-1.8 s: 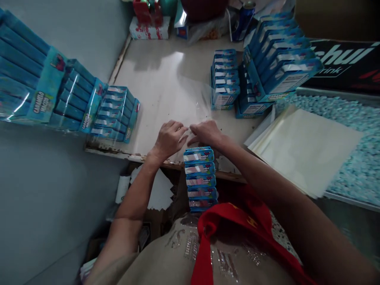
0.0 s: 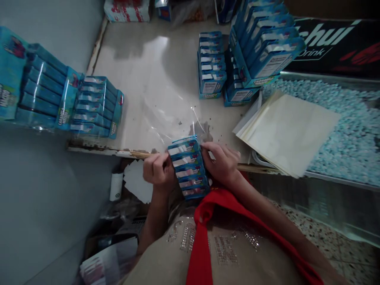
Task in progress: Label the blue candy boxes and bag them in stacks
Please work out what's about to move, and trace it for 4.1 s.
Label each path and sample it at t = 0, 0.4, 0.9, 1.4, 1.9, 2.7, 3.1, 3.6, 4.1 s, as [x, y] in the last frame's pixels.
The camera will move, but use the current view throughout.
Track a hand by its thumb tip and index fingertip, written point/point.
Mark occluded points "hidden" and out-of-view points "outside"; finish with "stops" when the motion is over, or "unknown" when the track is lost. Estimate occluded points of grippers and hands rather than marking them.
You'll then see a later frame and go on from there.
tray of blue candy boxes: [189, 168] [189, 168] [209, 170] [216, 170] [211, 168] [205, 167] [210, 170] [211, 144] [211, 137]
clear plastic bag: [175, 127] [174, 123] [207, 125] [212, 112] [212, 119] [207, 129] [212, 143] [210, 139] [211, 135]
left hand: [169, 154]/[166, 153] [169, 151]/[170, 156] [192, 151]/[190, 158] [199, 147]/[197, 147] [197, 159]/[194, 159] [195, 155]/[194, 159] [202, 187]/[197, 191] [197, 181]/[194, 176] [207, 172]/[203, 156]
right hand: [203, 146]/[199, 147] [204, 141]/[200, 144] [226, 157]/[219, 158] [235, 153]/[231, 156] [232, 161]/[228, 162] [226, 160]/[226, 167] [230, 188]/[232, 193] [224, 183]/[228, 165] [220, 172]/[221, 159]

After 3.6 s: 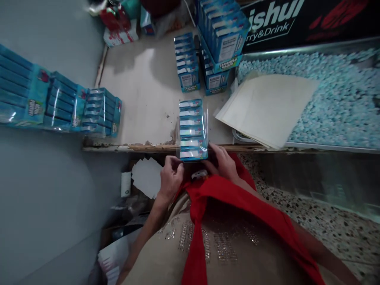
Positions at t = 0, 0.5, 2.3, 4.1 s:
tray of blue candy boxes: [193, 131] [194, 125] [69, 103] [69, 103]
tray of blue candy boxes: [186, 62] [186, 62] [186, 62] [177, 155]
clear plastic bag: [193, 127] [194, 123] [69, 103] [69, 103]
left hand: [180, 164]/[178, 160] [189, 155]/[184, 141] [122, 122]/[115, 117] [163, 160]/[162, 157]
right hand: [205, 163]/[206, 146] [202, 154]/[202, 143] [129, 135]/[130, 143] [170, 112]/[170, 115]

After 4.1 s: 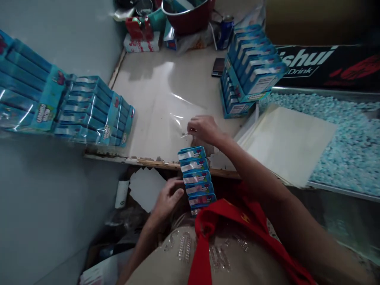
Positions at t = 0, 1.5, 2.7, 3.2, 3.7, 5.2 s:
tray of blue candy boxes: [197, 179] [197, 174] [210, 178] [206, 152] [205, 146] [51, 88]
clear plastic bag: [185, 115] [189, 135] [207, 146] [204, 148] [204, 144] [55, 87]
left hand: [182, 182]/[180, 178] [175, 160]/[178, 157] [200, 191]/[196, 195] [198, 183]/[198, 189] [208, 179]/[194, 160] [25, 125]/outside
right hand: [191, 130]/[191, 132] [207, 155]/[202, 155] [236, 189]/[229, 193] [226, 189]/[227, 176] [218, 178]/[218, 163] unknown

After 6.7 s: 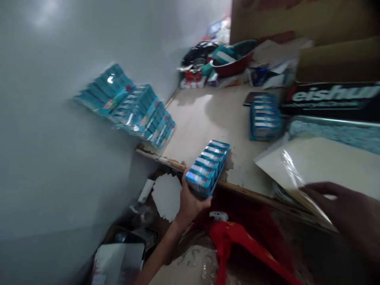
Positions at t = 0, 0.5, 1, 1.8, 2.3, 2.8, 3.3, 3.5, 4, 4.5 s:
tray of blue candy boxes: [208, 168] [211, 180] [218, 180] [212, 184] [209, 176] [209, 177] [210, 176] [211, 177] [213, 180] [214, 182]
clear plastic bag: hidden [326, 115] [255, 131] [217, 140] [207, 137] [207, 135] [209, 144] [211, 142] [217, 140] [218, 136]
left hand: [214, 197]/[191, 170] [204, 197]/[204, 177] [199, 196]/[189, 173] [201, 156]/[201, 160] [196, 156]/[198, 159] [196, 157]/[200, 158] [199, 162]/[201, 159] [197, 165]/[198, 165] [200, 161]/[201, 163] [202, 172]/[203, 175]

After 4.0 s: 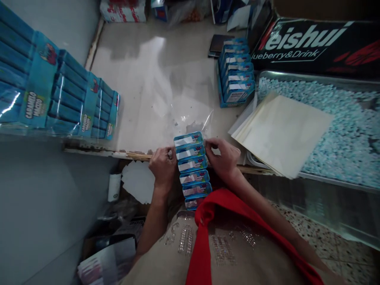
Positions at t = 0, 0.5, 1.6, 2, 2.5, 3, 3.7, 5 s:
tray of blue candy boxes: [193, 169] [194, 169] [214, 165] [213, 168] [210, 171] [205, 160] [205, 165] [206, 154]
clear plastic bag: [187, 119] [186, 113] [211, 138] [208, 144] [209, 164] [202, 154] [203, 160] [204, 150]
left hand: [172, 149]/[173, 151] [176, 161]/[178, 164] [196, 172]/[195, 174] [192, 182]/[193, 182] [196, 211]/[196, 211] [210, 203]/[193, 169] [204, 194]/[192, 164] [213, 197]/[203, 173]
right hand: [209, 144]/[202, 145] [211, 158]/[206, 157] [232, 180]/[229, 181] [232, 182]/[232, 186] [243, 211]/[241, 214] unknown

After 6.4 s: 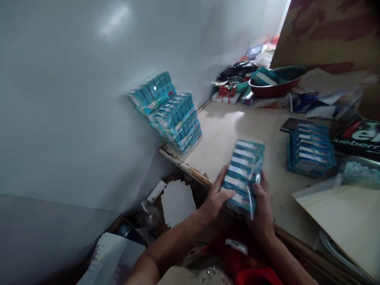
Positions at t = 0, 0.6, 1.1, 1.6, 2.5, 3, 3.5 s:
tray of blue candy boxes: [243, 176] [151, 85] [164, 88] [176, 91] stops
tray of blue candy boxes: [311, 150] [311, 150] [311, 150] [313, 130] [302, 128] hidden hidden
clear plastic bag: [243, 176] [151, 85] [164, 88] [176, 91] stops
clear plastic bag: hidden hidden [352, 201] [355, 210] [250, 173] [311, 183] [265, 117]
left hand: [234, 191]/[231, 163] [145, 82]/[147, 80] [295, 154]/[276, 129] [311, 157]/[282, 128] [294, 147]/[278, 120] unknown
right hand: [248, 186]/[255, 164] [152, 113]/[158, 99] [334, 224]/[336, 217] outside/[367, 245] [252, 170]/[247, 172] [358, 174]/[341, 174] [261, 139]/[263, 138]

